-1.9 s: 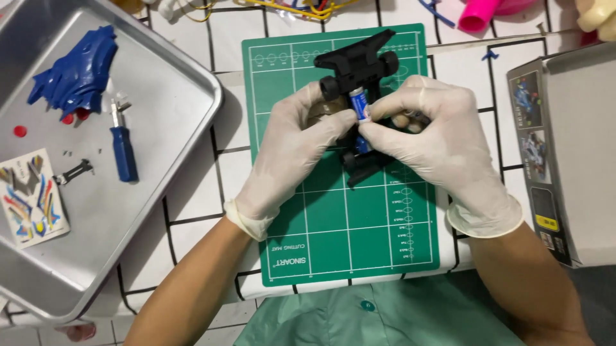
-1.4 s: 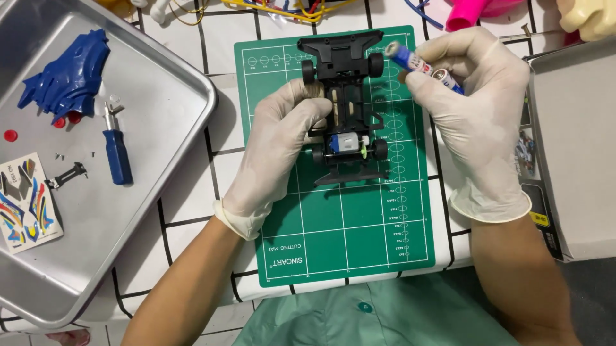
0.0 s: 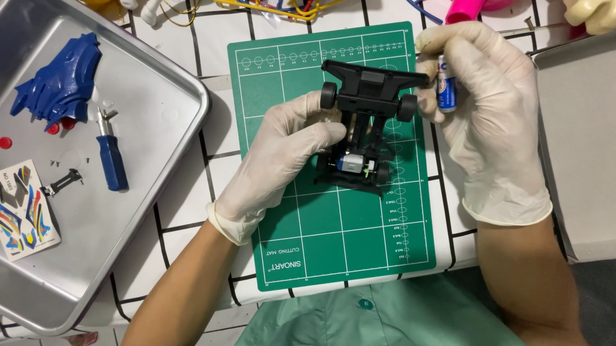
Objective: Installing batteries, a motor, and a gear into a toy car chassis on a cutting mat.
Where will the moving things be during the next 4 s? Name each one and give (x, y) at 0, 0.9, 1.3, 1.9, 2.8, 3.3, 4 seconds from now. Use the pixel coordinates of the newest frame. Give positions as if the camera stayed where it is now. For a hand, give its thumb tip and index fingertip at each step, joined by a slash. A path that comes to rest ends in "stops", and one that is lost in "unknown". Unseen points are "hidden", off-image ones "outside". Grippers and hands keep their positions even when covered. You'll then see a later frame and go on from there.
black toy car chassis: (364, 123) (322, 97) (302, 85) (313, 94) (319, 99) (321, 100) (314, 107)
blue and white AA battery: (446, 85) (402, 92) (386, 112) (374, 118) (372, 116) (363, 132) (363, 132)
small silver motor with blue cap and white pinion: (351, 163) (320, 142) (304, 131) (315, 137) (319, 140) (325, 137) (328, 146)
left hand: (340, 130)/(358, 108) (302, 100)/(315, 88) (280, 89)/(289, 87) (295, 94)/(306, 92) (301, 97)/(310, 96) (308, 95)/(316, 86) (316, 101)/(321, 79)
right hand: (448, 41)/(426, 45) (394, 92)/(371, 61) (374, 110)/(356, 82) (365, 124)/(355, 81) (364, 121)/(354, 82) (356, 113)/(363, 82) (324, 155)/(321, 129)

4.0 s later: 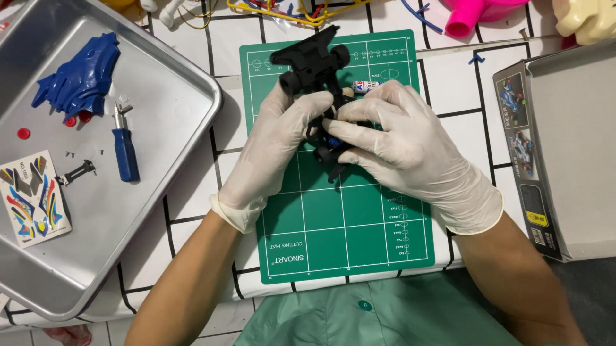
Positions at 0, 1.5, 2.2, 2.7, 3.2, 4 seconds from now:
black toy car chassis: (322, 104) (320, 116) (318, 114) (325, 117) (322, 116) (326, 119)
small silver motor with blue cap and white pinion: (335, 141) (332, 157) stops
left hand: (326, 97)/(330, 79) (323, 87)/(352, 108) (321, 87)/(348, 117) (331, 101)/(364, 117) (326, 93)/(359, 120) (322, 127)/(338, 87)
right hand: (331, 151)/(330, 124) (329, 151)/(327, 144) (335, 146)/(330, 129) (333, 150)/(331, 139) (331, 148)/(331, 144) (335, 164)/(340, 144)

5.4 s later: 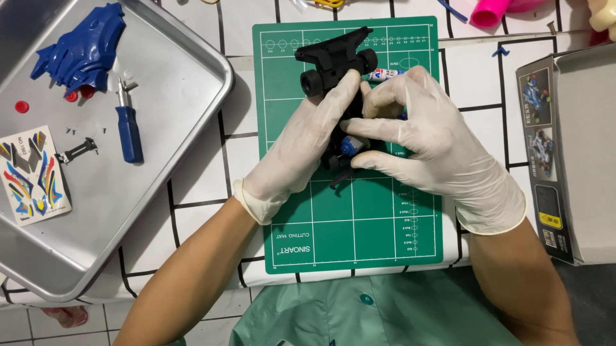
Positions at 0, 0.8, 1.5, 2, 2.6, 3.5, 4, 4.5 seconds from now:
small silver motor with blue cap and white pinion: (353, 145) (356, 153) (365, 153) (366, 153) (377, 143) (382, 134) (394, 184) (393, 185)
left hand: (352, 81)/(370, 120) (356, 89)/(368, 120) (352, 100)/(386, 113) (354, 99)/(389, 108) (351, 95)/(387, 110) (352, 99)/(383, 79) (349, 68)/(394, 85) (350, 67)/(387, 98)
right hand: (347, 160)/(347, 124) (348, 161)/(349, 141) (354, 167)/(364, 140) (355, 167)/(365, 139) (363, 158)/(378, 122) (370, 144)/(384, 123) (384, 195)/(359, 147) (384, 192)/(347, 147)

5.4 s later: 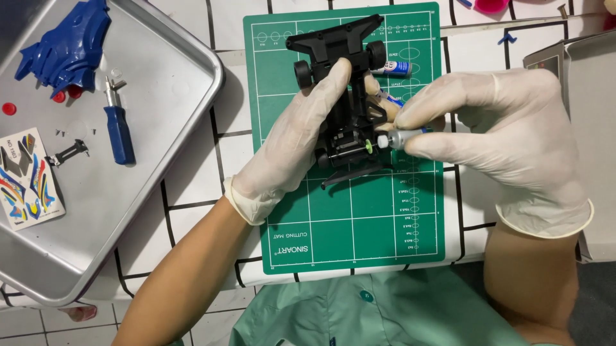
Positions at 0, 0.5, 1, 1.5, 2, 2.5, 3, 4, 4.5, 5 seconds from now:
small silver motor with blue cap and white pinion: (404, 138) (389, 138) (391, 143) (392, 139) (387, 139) (403, 145) (425, 145) (437, 131) (424, 135) (375, 139)
right hand: (403, 149)/(405, 120) (399, 147)/(389, 114) (401, 153)/(385, 115) (399, 159)/(388, 104) (392, 157)/(385, 104) (400, 155)/(388, 103) (445, 163)/(412, 115) (418, 131)/(414, 100) (423, 160)/(414, 96) (373, 155)/(376, 117)

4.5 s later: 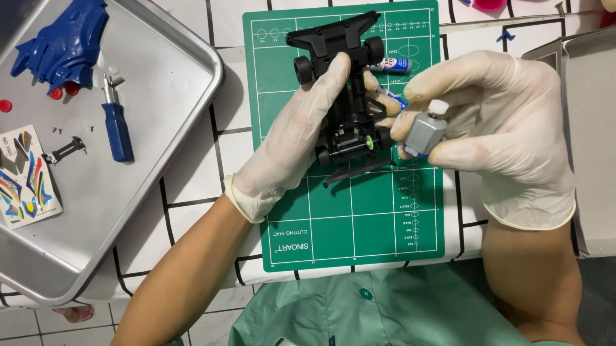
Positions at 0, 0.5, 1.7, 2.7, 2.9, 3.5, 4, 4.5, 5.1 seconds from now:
small silver motor with blue cap and white pinion: (425, 133) (376, 136) (391, 126) (403, 91) (392, 90) (391, 92) (391, 99) (396, 95) (392, 92)
left hand: (340, 59)/(388, 93) (341, 60)/(383, 97) (324, 122)/(346, 64) (387, 105)/(397, 97) (388, 110)/(400, 74) (390, 107)/(399, 98) (391, 112)/(396, 95) (392, 113)/(397, 94) (386, 109)/(385, 68)
right hand: (425, 158)/(416, 93) (374, 152)/(377, 114) (392, 131)/(376, 88) (416, 80)/(414, 62) (397, 98)/(408, 64) (397, 90)/(405, 73) (401, 96)/(405, 84) (404, 91)/(411, 74) (392, 91)/(403, 74)

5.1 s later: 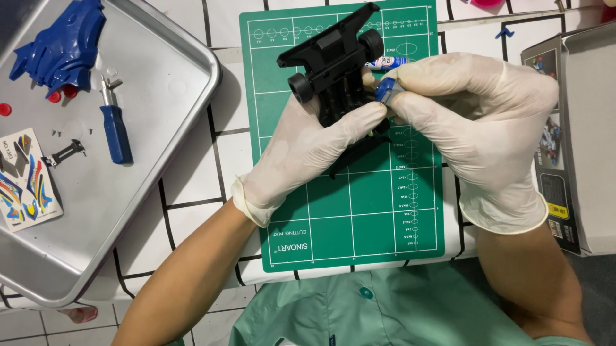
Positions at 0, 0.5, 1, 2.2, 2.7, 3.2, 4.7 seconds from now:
black toy car chassis: (345, 96) (344, 94) (342, 102) (335, 98) (333, 98) stops
small silver motor with blue cap and white pinion: (389, 91) (388, 92) (360, 125) (344, 140) (344, 138) (344, 136) (337, 137)
left hand: (382, 109)/(382, 67) (378, 106)/(380, 82) (307, 54)/(379, 82) (301, 47)/(364, 83) (302, 46)/(360, 83) (305, 47)/(368, 73) (335, 67)/(321, 101)
right hand: (389, 91)/(399, 73) (397, 92)/(400, 71) (365, 131)/(365, 115) (346, 147)/(347, 140) (346, 140)/(349, 137) (345, 140)/(350, 138) (338, 137)/(336, 142)

